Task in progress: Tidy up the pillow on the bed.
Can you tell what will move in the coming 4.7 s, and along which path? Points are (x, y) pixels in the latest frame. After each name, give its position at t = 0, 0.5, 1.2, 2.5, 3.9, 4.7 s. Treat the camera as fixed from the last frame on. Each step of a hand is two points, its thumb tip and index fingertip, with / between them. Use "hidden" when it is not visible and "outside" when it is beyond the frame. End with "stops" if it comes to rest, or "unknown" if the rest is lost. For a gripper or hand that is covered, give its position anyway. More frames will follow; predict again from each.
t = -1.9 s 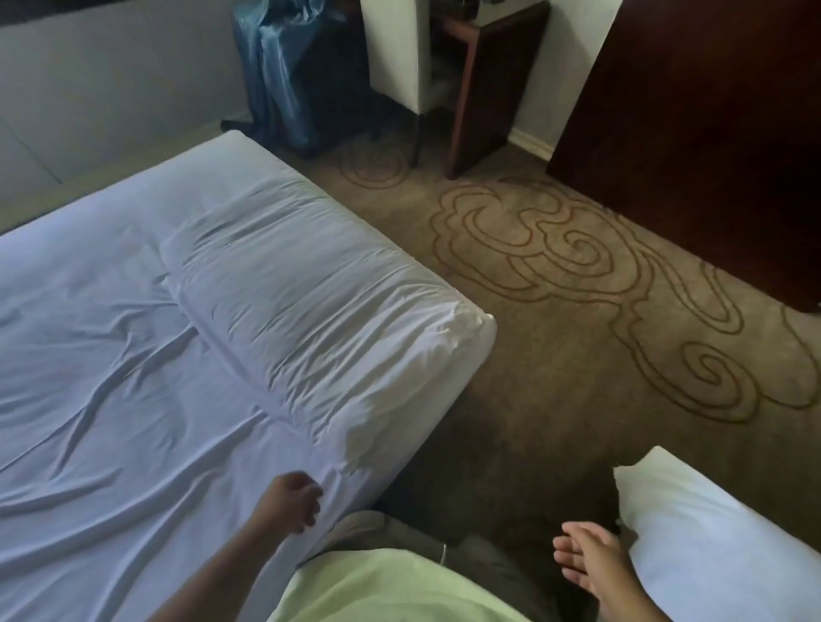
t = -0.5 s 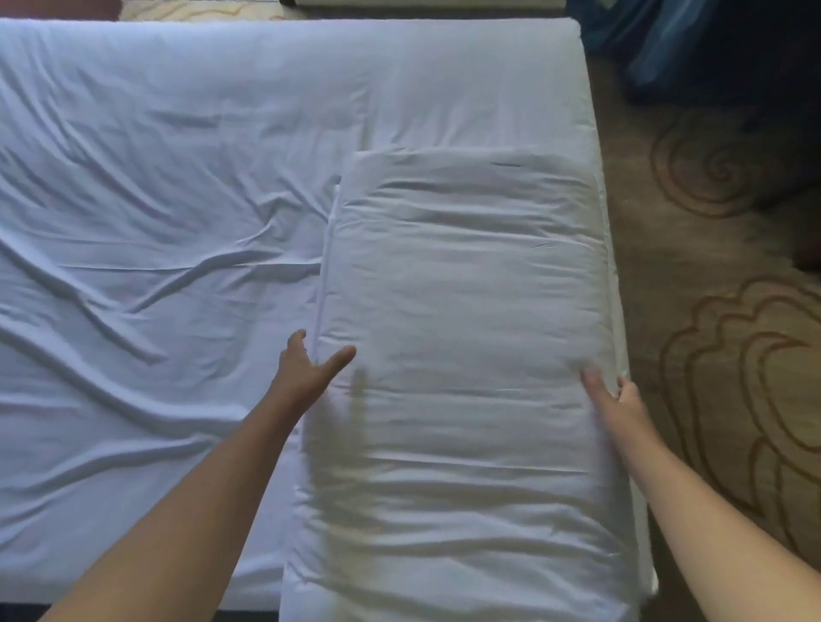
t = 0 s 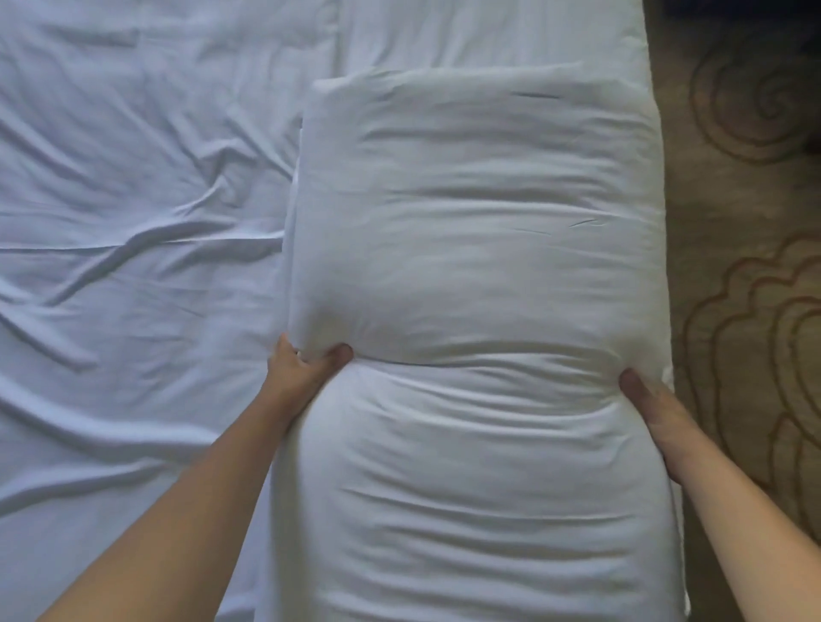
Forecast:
plain white pillow: (477, 372) (477, 394) hidden hidden outside outside
left hand: (349, 346)/(312, 335) (339, 362)/(343, 362) unknown
right hand: (630, 367)/(610, 359) (646, 386)/(635, 385) unknown

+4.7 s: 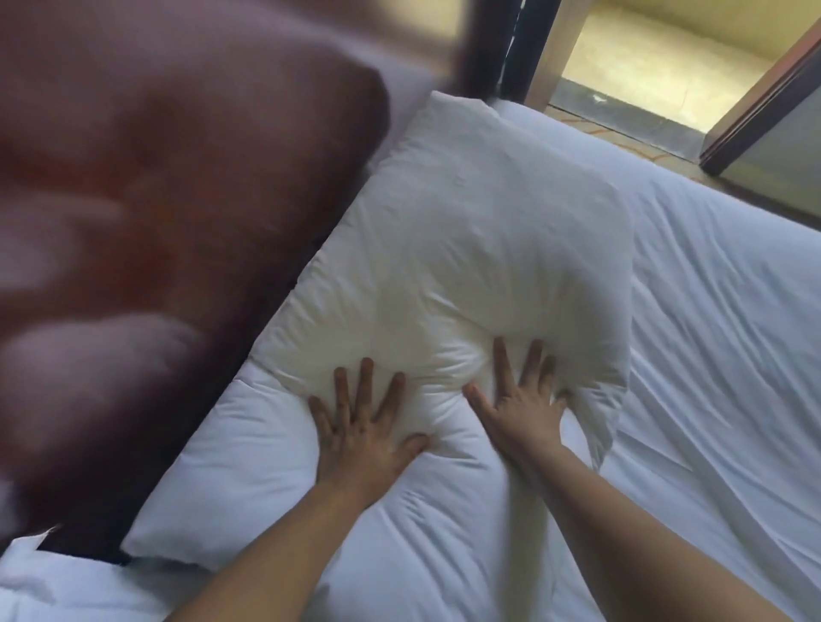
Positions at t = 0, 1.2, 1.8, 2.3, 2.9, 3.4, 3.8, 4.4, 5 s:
plain white pillow: (417, 372) (296, 499) stops
white pillow with flanged edges: (71, 593) (71, 593) outside outside hidden hidden hidden (291, 460) (297, 443)
right hand: (468, 385)/(501, 339) outside outside outside/(215, 579) outside unknown

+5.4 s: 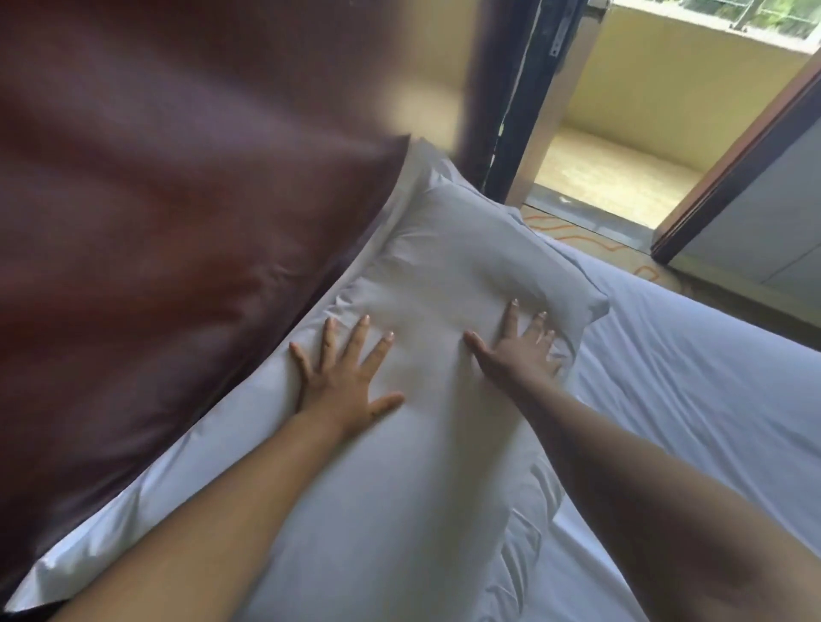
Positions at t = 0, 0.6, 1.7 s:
white pillow with flanged edges: (391, 417) (415, 391) (387, 443)
left hand: (403, 391)/(389, 330) (414, 372)/(398, 331) outside/(360, 568)
right hand: (467, 334)/(516, 302) (454, 334)/(494, 306) (424, 536)/(478, 486)

